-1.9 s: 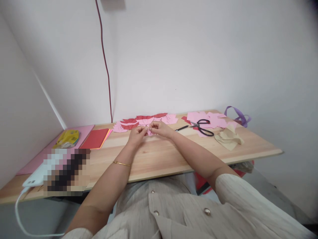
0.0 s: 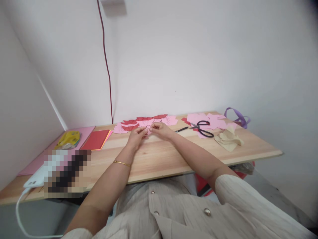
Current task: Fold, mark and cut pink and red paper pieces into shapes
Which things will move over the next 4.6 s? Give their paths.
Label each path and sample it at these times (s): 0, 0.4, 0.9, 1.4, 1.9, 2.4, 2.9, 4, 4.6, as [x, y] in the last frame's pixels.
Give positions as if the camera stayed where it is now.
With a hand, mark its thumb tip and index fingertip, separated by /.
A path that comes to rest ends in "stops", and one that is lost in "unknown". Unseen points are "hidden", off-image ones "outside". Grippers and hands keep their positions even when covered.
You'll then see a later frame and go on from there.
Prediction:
small pink paper cutout: [149, 132] [149, 133] [148, 133] [148, 130] [147, 129] [147, 128] [146, 131] [147, 129] [146, 126]
left hand: [149, 130]/[148, 129] [148, 131]/[147, 132] [149, 130]/[147, 131] [148, 131]/[144, 133] [146, 131]/[141, 133] [146, 131]/[142, 132] [143, 129]/[139, 129] [146, 128]/[145, 130] [145, 129]/[142, 128]

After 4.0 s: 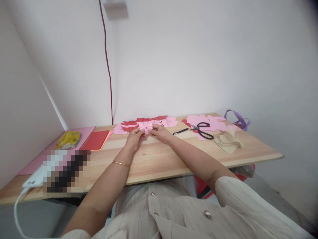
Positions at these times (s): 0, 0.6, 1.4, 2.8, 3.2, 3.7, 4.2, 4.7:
black marker pen: [180, 131] [180, 131] [180, 131] [150, 126] [152, 126] [152, 129] [156, 133] [156, 133]
right hand: [148, 131]/[153, 132] [149, 129]/[152, 131] [168, 122]/[165, 123] [149, 130]/[149, 125] [151, 125]/[151, 126] [148, 127]/[147, 125] [150, 127]/[149, 128] [149, 129]/[148, 131]

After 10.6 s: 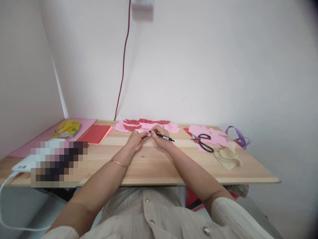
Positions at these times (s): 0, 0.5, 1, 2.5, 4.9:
black marker pen: [162, 137] [164, 135] [165, 132] [182, 136] [182, 136]
right hand: [152, 131]/[152, 133] [154, 131]/[153, 132] [160, 128]/[157, 126] [157, 128]/[160, 128] [151, 127]/[151, 129]

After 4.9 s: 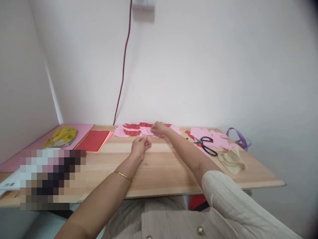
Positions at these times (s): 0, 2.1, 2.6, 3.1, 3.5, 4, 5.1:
small pink paper cutout: [149, 131] [160, 129] stops
red square paper sheet: [93, 141] [98, 139] [115, 137] [137, 134] [158, 132] [153, 132] [150, 130]
left hand: [148, 136]/[147, 139] [102, 142]/[97, 142] unknown
right hand: [153, 131]/[153, 133] [163, 147]/[161, 147] [163, 147]/[161, 146] [158, 137]/[154, 135] [162, 135]/[164, 139] [162, 141]/[158, 134] [159, 137]/[159, 133]

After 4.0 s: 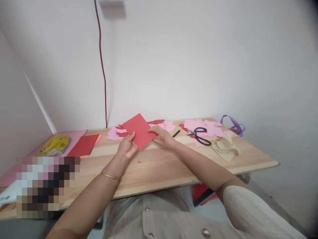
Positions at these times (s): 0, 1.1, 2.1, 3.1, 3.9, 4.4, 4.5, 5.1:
red square paper sheet: [140, 131] [135, 129] [133, 128] [131, 128] stops
right hand: [152, 138]/[148, 132] [148, 135]/[149, 131] [148, 137]/[149, 136] [149, 136]/[147, 136] [150, 134]/[151, 139] [148, 136]/[149, 135] [148, 137]/[149, 136] [149, 135]/[150, 139]

